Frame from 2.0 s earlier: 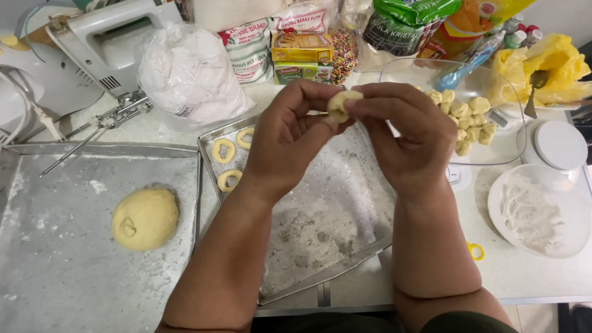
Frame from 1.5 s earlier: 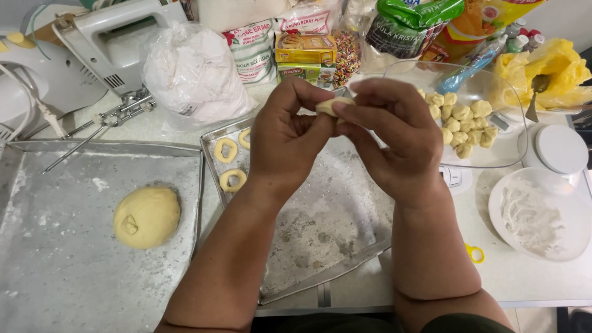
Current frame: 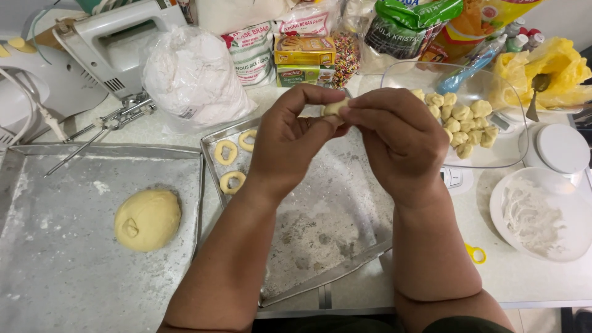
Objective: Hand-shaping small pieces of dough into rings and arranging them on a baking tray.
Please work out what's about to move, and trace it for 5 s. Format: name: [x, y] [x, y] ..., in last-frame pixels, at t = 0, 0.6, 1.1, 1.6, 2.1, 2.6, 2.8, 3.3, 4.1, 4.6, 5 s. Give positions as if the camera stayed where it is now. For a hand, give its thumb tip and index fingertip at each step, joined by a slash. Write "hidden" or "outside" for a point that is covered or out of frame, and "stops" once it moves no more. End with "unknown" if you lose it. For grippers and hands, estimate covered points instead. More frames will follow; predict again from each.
small piece of pale yellow dough: [336, 109] [340, 112] [326, 105] [335, 108] [344, 109] [343, 109] [343, 108] [349, 117] [350, 121] [350, 123] [348, 107]
left hand: [337, 116]/[341, 99] [338, 118]/[332, 109] [330, 103]/[330, 95] [343, 116]/[327, 100] [344, 113]/[349, 101] [340, 109]/[346, 100] [344, 112]/[351, 94] [342, 109]/[361, 97] [348, 116]/[359, 95] [340, 108]/[366, 112] [342, 109]/[344, 91]
right hand: [350, 112]/[345, 114] [343, 121]/[345, 97] [332, 125]/[335, 104] [354, 110]/[346, 95] [358, 106]/[356, 115] [358, 104]/[354, 110] [360, 104]/[353, 108] [357, 108]/[360, 114] [357, 107]/[362, 118] [358, 111]/[368, 118] [368, 103]/[366, 86]

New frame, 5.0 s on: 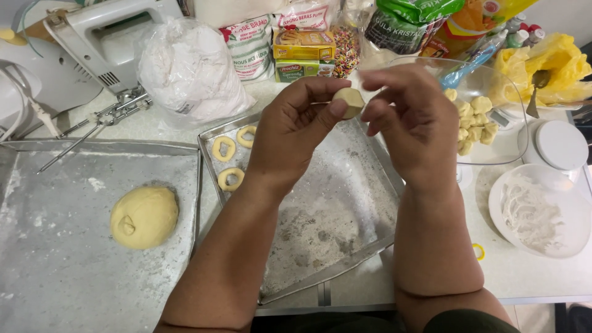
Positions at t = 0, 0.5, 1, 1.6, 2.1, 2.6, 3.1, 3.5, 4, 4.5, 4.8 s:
small piece of pale yellow dough: [348, 102] [347, 109] [353, 121] [344, 105] [353, 107] [350, 103] [349, 108] [354, 106] [364, 110] [352, 112] [346, 105]
left hand: [342, 104]/[344, 86] [352, 118]/[349, 93] [356, 118]/[350, 101] [348, 107]/[346, 101] [335, 99]/[350, 109] [351, 112]/[347, 103] [353, 112]/[345, 106] [348, 108]/[349, 112] [355, 120]/[357, 115] [350, 110]/[347, 117] [338, 102]/[345, 111]
right hand: [368, 98]/[367, 81] [342, 116]/[349, 97] [361, 100]/[366, 113] [342, 112]/[357, 65] [358, 102]/[355, 91] [350, 112]/[354, 80] [355, 109]/[359, 109] [361, 112]/[362, 106] [363, 118]/[370, 110] [354, 114]/[382, 62] [353, 115]/[361, 111]

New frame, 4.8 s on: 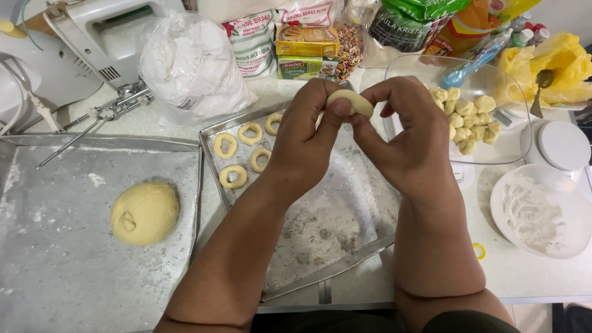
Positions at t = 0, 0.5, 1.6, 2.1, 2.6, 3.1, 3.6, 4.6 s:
small piece of pale yellow dough: [351, 103] [354, 109] [358, 115] [353, 109] [359, 108] [361, 112] stops
left hand: [342, 99]/[349, 108] [350, 104]/[353, 113] [350, 110]/[353, 121] [346, 101]/[339, 113] [360, 111]/[347, 123] [364, 113]/[349, 123] [365, 117]/[348, 126] [362, 114]/[354, 121]
right hand: [357, 112]/[365, 109] [354, 119]/[365, 125] [354, 136]/[367, 122] [355, 113]/[368, 89] [375, 107]/[372, 101] [377, 108]/[375, 101] [377, 110]/[380, 101] [386, 102]/[379, 101]

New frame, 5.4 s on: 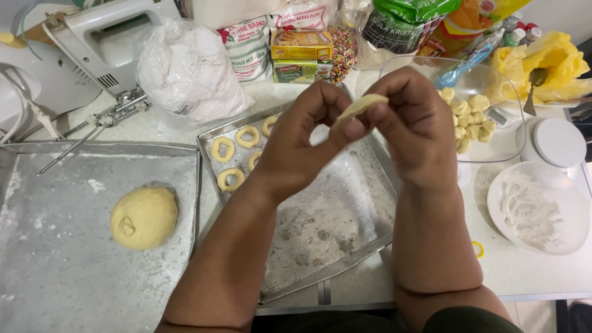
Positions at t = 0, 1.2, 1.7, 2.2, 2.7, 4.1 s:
small piece of pale yellow dough: [361, 111] [356, 110] [335, 101] [345, 116] [338, 117] [340, 116]
left hand: [362, 124]/[350, 121] [342, 104]/[340, 108] [325, 97]/[323, 85] [337, 103]/[334, 106] [331, 101]/[327, 109] [330, 101]/[329, 81]
right hand: [372, 105]/[374, 104] [365, 102]/[373, 100] [379, 87]/[370, 75] [345, 120]/[357, 68] [349, 116]/[355, 73] [350, 113]/[345, 78]

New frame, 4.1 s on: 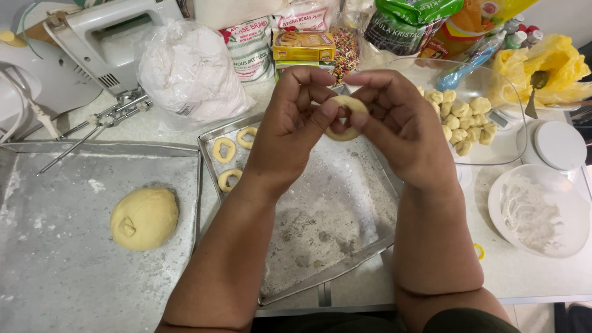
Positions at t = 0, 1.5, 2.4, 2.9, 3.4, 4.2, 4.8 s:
small piece of pale yellow dough: [343, 117] [352, 121] [340, 121] [333, 118] [313, 120] [280, 159] [284, 154]
left hand: [333, 103]/[332, 83] [345, 110]/[345, 79] [326, 95]/[331, 73] [326, 98]/[330, 76] [328, 100]/[325, 74] [184, 65]/[164, 46] [201, 64]/[182, 45]
right hand: [353, 115]/[348, 79] [345, 120]/[344, 94] [349, 120]/[348, 113] [355, 106]/[355, 105] [348, 95]/[346, 95] [282, 148]/[284, 151] [292, 138]/[290, 143]

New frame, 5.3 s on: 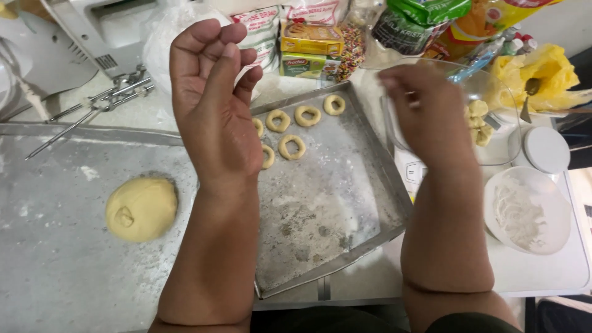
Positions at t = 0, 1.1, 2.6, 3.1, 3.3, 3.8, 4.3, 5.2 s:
small piece of pale yellow dough: hidden [430, 94] [376, 94] [367, 92] [371, 96] [372, 97] [366, 100] [371, 94]
left hand: [232, 53]/[216, 32] [342, 100]/[351, 79] [345, 102]/[350, 89] [342, 96]/[347, 84] [348, 104]/[351, 93] [346, 101]/[347, 88] [347, 107]/[345, 94] [346, 104]/[344, 92]
right hand: [388, 83]/[379, 78] [413, 112]/[425, 87] [355, 108]/[362, 100] [349, 118]/[360, 92] [365, 103]/[359, 103] [355, 111]/[361, 96] [376, 113]/[385, 95] [357, 107]/[361, 96]

